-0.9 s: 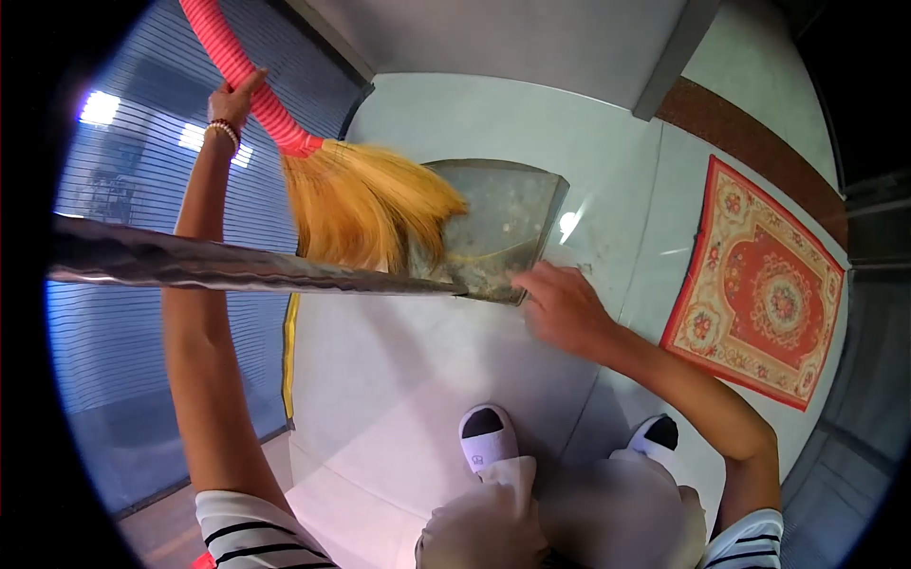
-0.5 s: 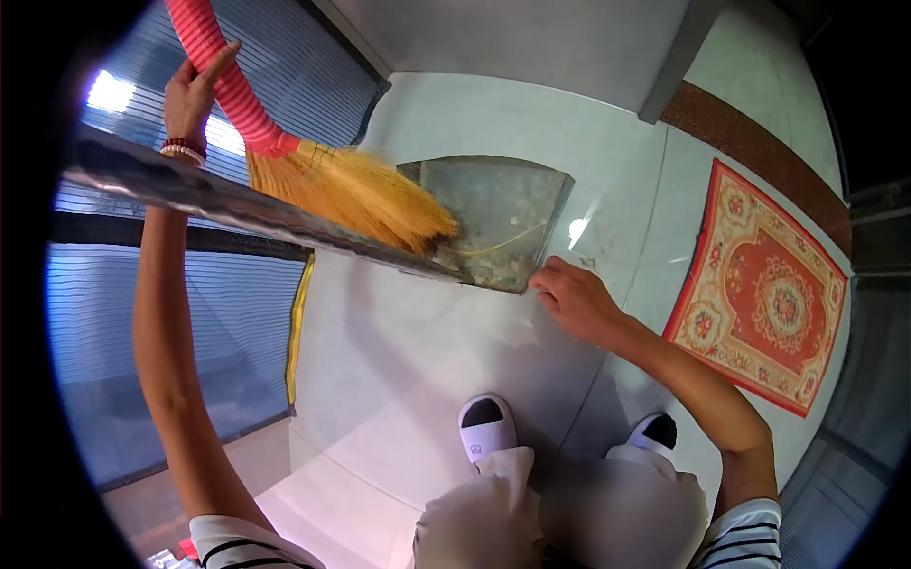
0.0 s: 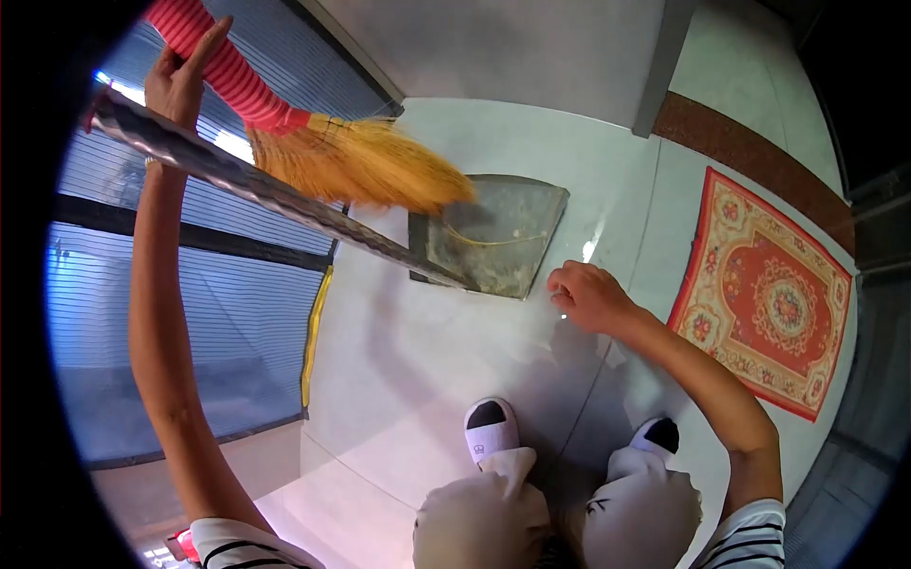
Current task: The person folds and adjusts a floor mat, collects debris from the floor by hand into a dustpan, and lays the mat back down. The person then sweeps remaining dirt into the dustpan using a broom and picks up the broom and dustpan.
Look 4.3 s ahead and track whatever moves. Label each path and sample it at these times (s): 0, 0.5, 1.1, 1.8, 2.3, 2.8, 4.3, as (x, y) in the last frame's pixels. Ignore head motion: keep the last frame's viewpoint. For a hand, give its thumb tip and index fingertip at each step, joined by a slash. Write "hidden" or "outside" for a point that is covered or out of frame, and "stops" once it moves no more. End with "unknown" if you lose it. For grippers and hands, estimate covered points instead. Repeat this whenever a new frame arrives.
straw broom with red handle: (302, 125) (275, 123) (233, 93) (267, 38) outside outside hidden
left hand: (216, 43)/(205, 31) (146, 80)/(147, 57) (110, 102)/(117, 102) unknown
right hand: (559, 295)/(554, 283) (432, 235)/(441, 232) (477, 271)/(475, 256) (492, 268)/(485, 253) (657, 150)/(649, 133) (664, 87)/(664, 110) unknown

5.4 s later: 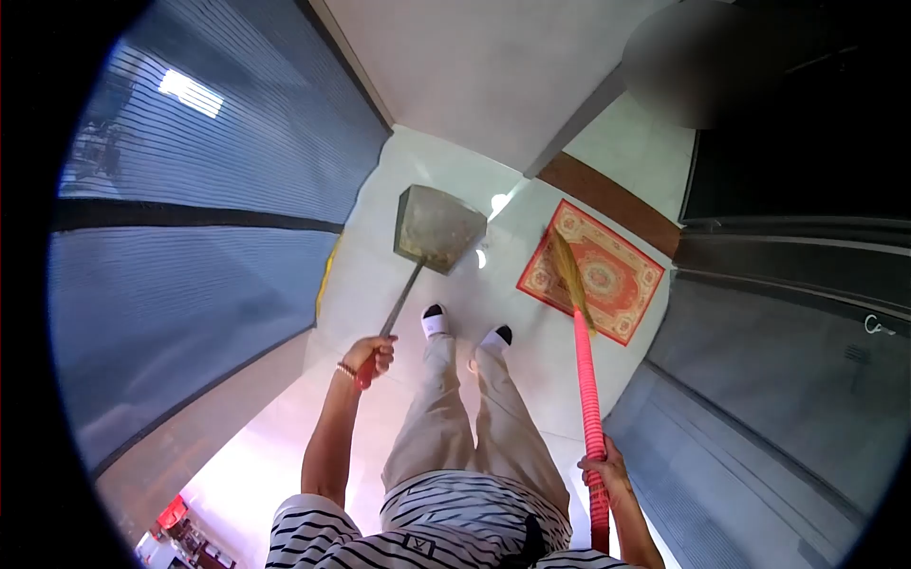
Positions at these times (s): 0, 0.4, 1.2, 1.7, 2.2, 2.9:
straw broom with red handle: (581, 321) (568, 321) (491, 344) (511, 271) (471, 298) (428, 234)
long-handled metal dustpan: (436, 232) (433, 267) (432, 294) (438, 292) (439, 293) (433, 320)
left hand: (389, 342)/(393, 340) (401, 363)/(401, 364) (414, 362)/(409, 365) (414, 359)/(409, 364) (415, 363)/(411, 368) (415, 383)/(407, 389)
right hand: (580, 467)/(596, 435) (592, 451)/(602, 416) (542, 463)/(547, 425) (529, 380)/(539, 349) (560, 432)/(557, 390) (480, 301)/(477, 277)

